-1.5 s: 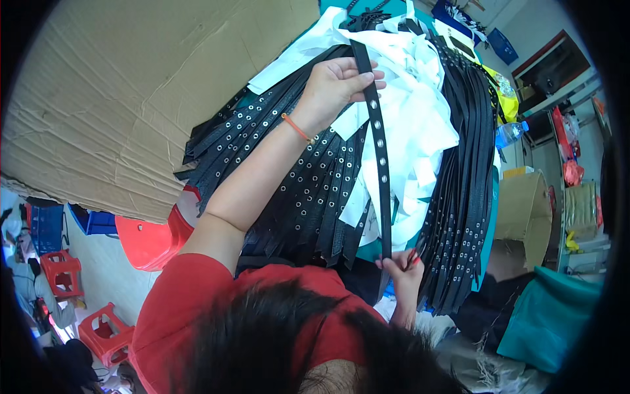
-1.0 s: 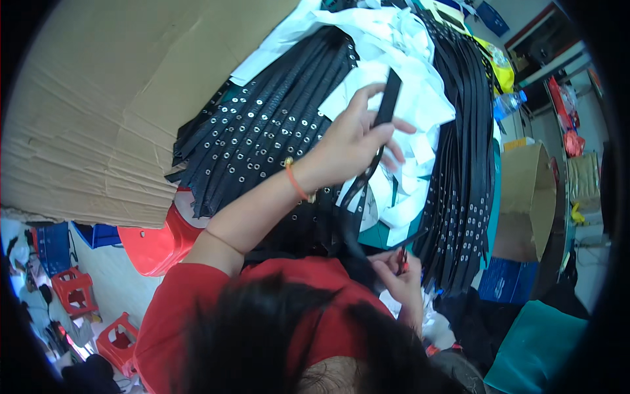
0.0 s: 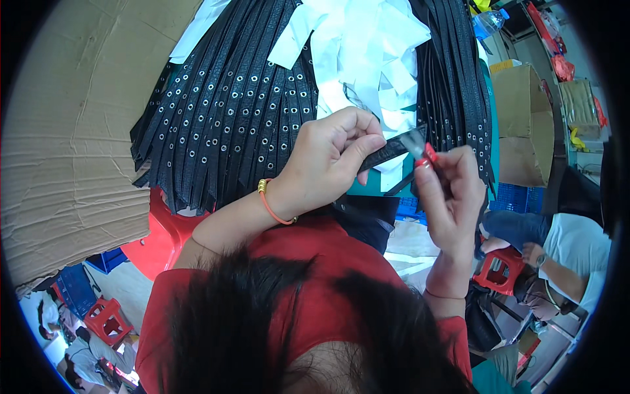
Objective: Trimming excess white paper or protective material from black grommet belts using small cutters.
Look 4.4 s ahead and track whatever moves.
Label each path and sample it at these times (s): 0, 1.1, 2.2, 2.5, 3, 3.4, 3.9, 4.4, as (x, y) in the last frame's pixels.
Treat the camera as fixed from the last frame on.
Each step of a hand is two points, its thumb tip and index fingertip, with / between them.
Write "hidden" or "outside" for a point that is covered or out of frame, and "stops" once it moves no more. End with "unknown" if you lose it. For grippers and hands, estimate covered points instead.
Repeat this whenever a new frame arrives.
black belt with metal grommets: (386, 153) (389, 154) (386, 152) (391, 134) (356, 154) (347, 163) (349, 159) (354, 160)
red-handled thread snips: (424, 157) (437, 130) (433, 141) (444, 136) (400, 169) (413, 158) (406, 149) (407, 152)
left hand: (377, 140)/(379, 139) (374, 154)/(378, 128) (398, 147)/(390, 113) (387, 146)/(387, 126) (379, 144)/(387, 122) (354, 123)/(351, 124) (361, 127)/(358, 123) (367, 127)/(364, 125)
right hand: (422, 167)/(434, 165) (420, 142)/(421, 146) (413, 147)/(414, 150) (424, 142)/(422, 137) (391, 164)/(395, 157) (398, 174)/(426, 154) (396, 158)/(421, 153) (403, 156)/(425, 152)

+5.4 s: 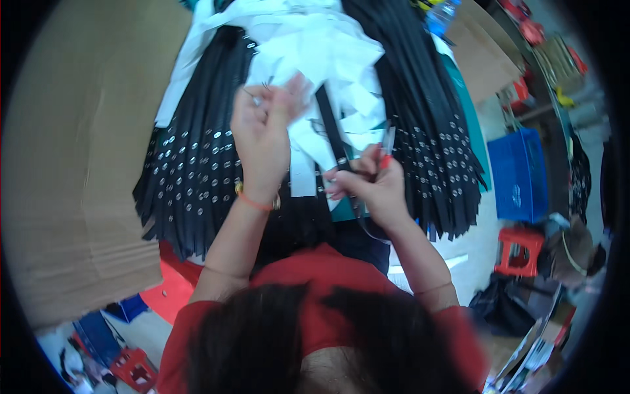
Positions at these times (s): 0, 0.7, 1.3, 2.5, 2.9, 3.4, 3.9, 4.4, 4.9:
black belt with metal grommets: (344, 165) (325, 165) (315, 162) (287, 120) (231, 115) (203, 139) (191, 141) (192, 125) (213, 118)
red-handled thread snips: (385, 156) (369, 147) (381, 149) (393, 145) (366, 138) (348, 140) (274, 134) (273, 126) (279, 142)
left hand: (287, 94)/(279, 88) (275, 94)/(279, 96) (193, 76)/(198, 77) (169, 33)/(178, 37) (257, 138)/(259, 140) (225, 145)/(230, 160) (219, 161)/(227, 163) (233, 133)/(236, 135) (252, 130)/(252, 132)
right hand: (340, 176)/(369, 170) (350, 186)/(359, 169) (364, 183)/(375, 169) (363, 182)/(391, 170) (334, 176)/(361, 160) (324, 166)/(340, 159) (254, 160)/(266, 152) (260, 133)/(272, 143) (280, 126)/(285, 153)

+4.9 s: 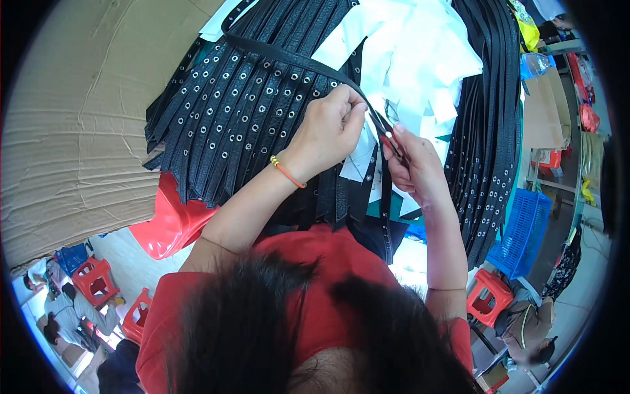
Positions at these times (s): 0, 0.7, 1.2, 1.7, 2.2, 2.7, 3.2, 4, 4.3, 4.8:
black belt with metal grommets: (310, 65) (306, 67) (316, 75) (323, 74) (318, 74) (315, 86) (317, 98) (321, 83) (323, 89) (326, 77)
red-handled thread snips: (390, 141) (374, 122) (416, 126) (391, 169) (391, 164) (411, 172) (417, 178) (400, 183) (398, 178) (400, 174)
left hand: (360, 108)/(357, 109) (350, 117)/(350, 106) (361, 124)/(357, 113) (370, 132)/(366, 117) (360, 136)/(369, 114) (363, 149)/(355, 131) (373, 155)/(368, 155) (379, 159)/(377, 162) (377, 161)/(379, 165) (379, 164)/(375, 163)
right hand: (400, 124)/(390, 157) (380, 116)/(380, 139) (411, 125)/(400, 136) (397, 160)/(389, 189) (396, 158)/(391, 186) (386, 175)/(401, 178) (413, 180)/(409, 197) (411, 172)/(397, 199) (406, 175)/(398, 197) (407, 170)/(400, 192)

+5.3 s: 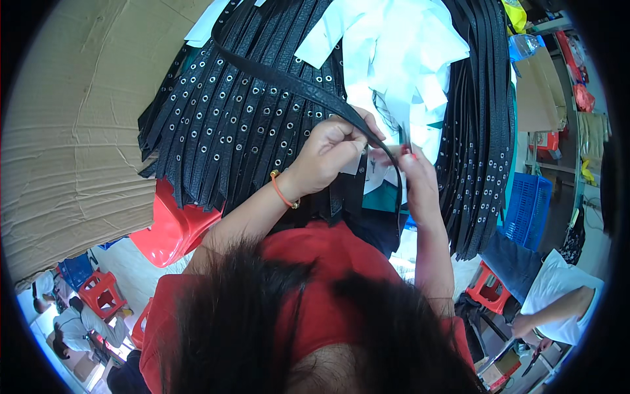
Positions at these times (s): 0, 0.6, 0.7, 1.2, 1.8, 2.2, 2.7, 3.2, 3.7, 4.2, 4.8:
black belt with metal grommets: (303, 89) (301, 71) (301, 66) (326, 64) (368, 103) (386, 115) (368, 117) (371, 129) (375, 128) (367, 130) (359, 125)
red-handled thread snips: (408, 152) (412, 187) (391, 199) (400, 176) (404, 168) (409, 168) (402, 165) (404, 172) (412, 180) (401, 188) (392, 177)
left hand: (356, 148)/(359, 153) (356, 147)/(321, 94) (348, 148)/(312, 97) (336, 158)/(329, 116) (343, 150)/(346, 140) (344, 151)/(349, 145) (329, 162)/(349, 121) (339, 191)/(362, 137) (340, 196)/(360, 127) (336, 197)/(351, 127) (331, 193)/(347, 128)
right hand: (405, 150)/(398, 160) (369, 182)/(390, 190) (354, 188)/(374, 202) (387, 181)/(415, 171) (396, 182)/(424, 169) (403, 183)/(430, 171) (393, 181)/(418, 169) (399, 189)/(426, 182) (404, 194)/(433, 187) (385, 201)/(420, 193) (377, 188)/(409, 181)

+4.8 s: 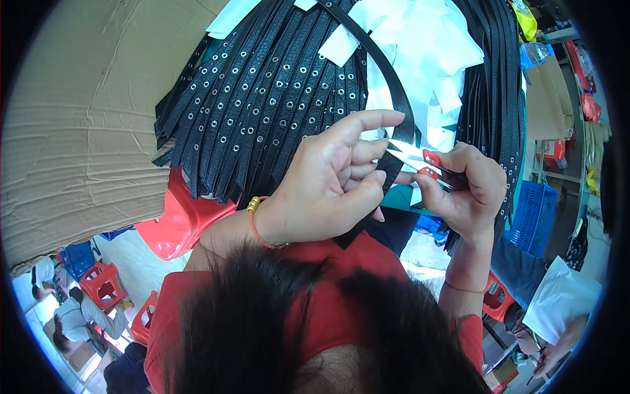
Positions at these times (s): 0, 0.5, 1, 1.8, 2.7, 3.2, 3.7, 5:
black belt with metal grommets: (404, 113) (411, 116) (430, 122) (425, 128) (425, 131) (458, 103) (460, 96) (444, 32)
red-handled thread snips: (429, 164) (432, 168) (462, 137) (434, 171) (437, 173) (512, 109) (516, 96) (494, 113)
left hand: (377, 175)/(391, 116) (383, 177)/(400, 122) (401, 177)/(413, 118) (400, 180)/(407, 120) (403, 179)/(411, 121) (438, 183)/(436, 114) (427, 178)/(436, 155) (455, 65)/(454, 52)
right hand: (416, 174)/(444, 169) (421, 178)/(449, 171) (464, 139)/(439, 150) (412, 190)/(452, 176) (421, 182)/(448, 175) (464, 112)/(489, 128) (469, 95)/(493, 112) (468, 110)/(461, 121)

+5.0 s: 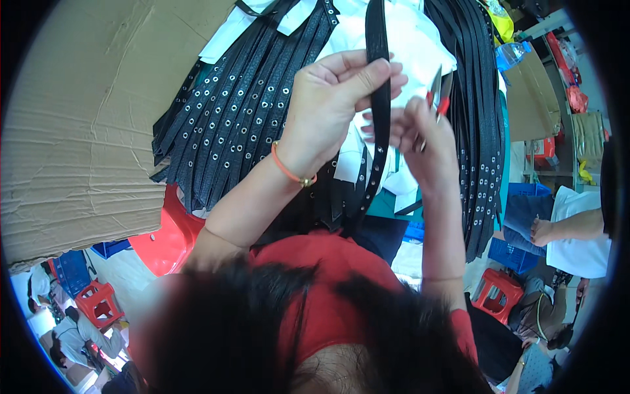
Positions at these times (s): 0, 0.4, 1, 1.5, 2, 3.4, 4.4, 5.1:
black belt with metal grommets: (377, 44) (384, 61) (395, 100) (399, 102) (376, 62) (529, 116) hidden hidden
red-handled thread snips: (436, 104) (449, 147) (455, 156) (452, 157) (456, 176) (519, 247) (310, 168) (341, 197)
black belt with metal grommets: hidden hidden hidden hidden hidden hidden (269, 115) (293, 134)
left hand: (385, 69)/(391, 59) (376, 34)/(387, 32) (366, 6)/(374, 11) (332, 7)/(347, 11) outside outside (267, 156)/(264, 152) (290, 142)/(291, 134)
right hand: (410, 105)/(408, 117) (403, 170)/(431, 164) (422, 176)/(440, 173) (431, 161)/(438, 175) (419, 189)/(440, 193) (512, 235)/(516, 234) (276, 184)/(296, 185) (300, 218)/(324, 214)

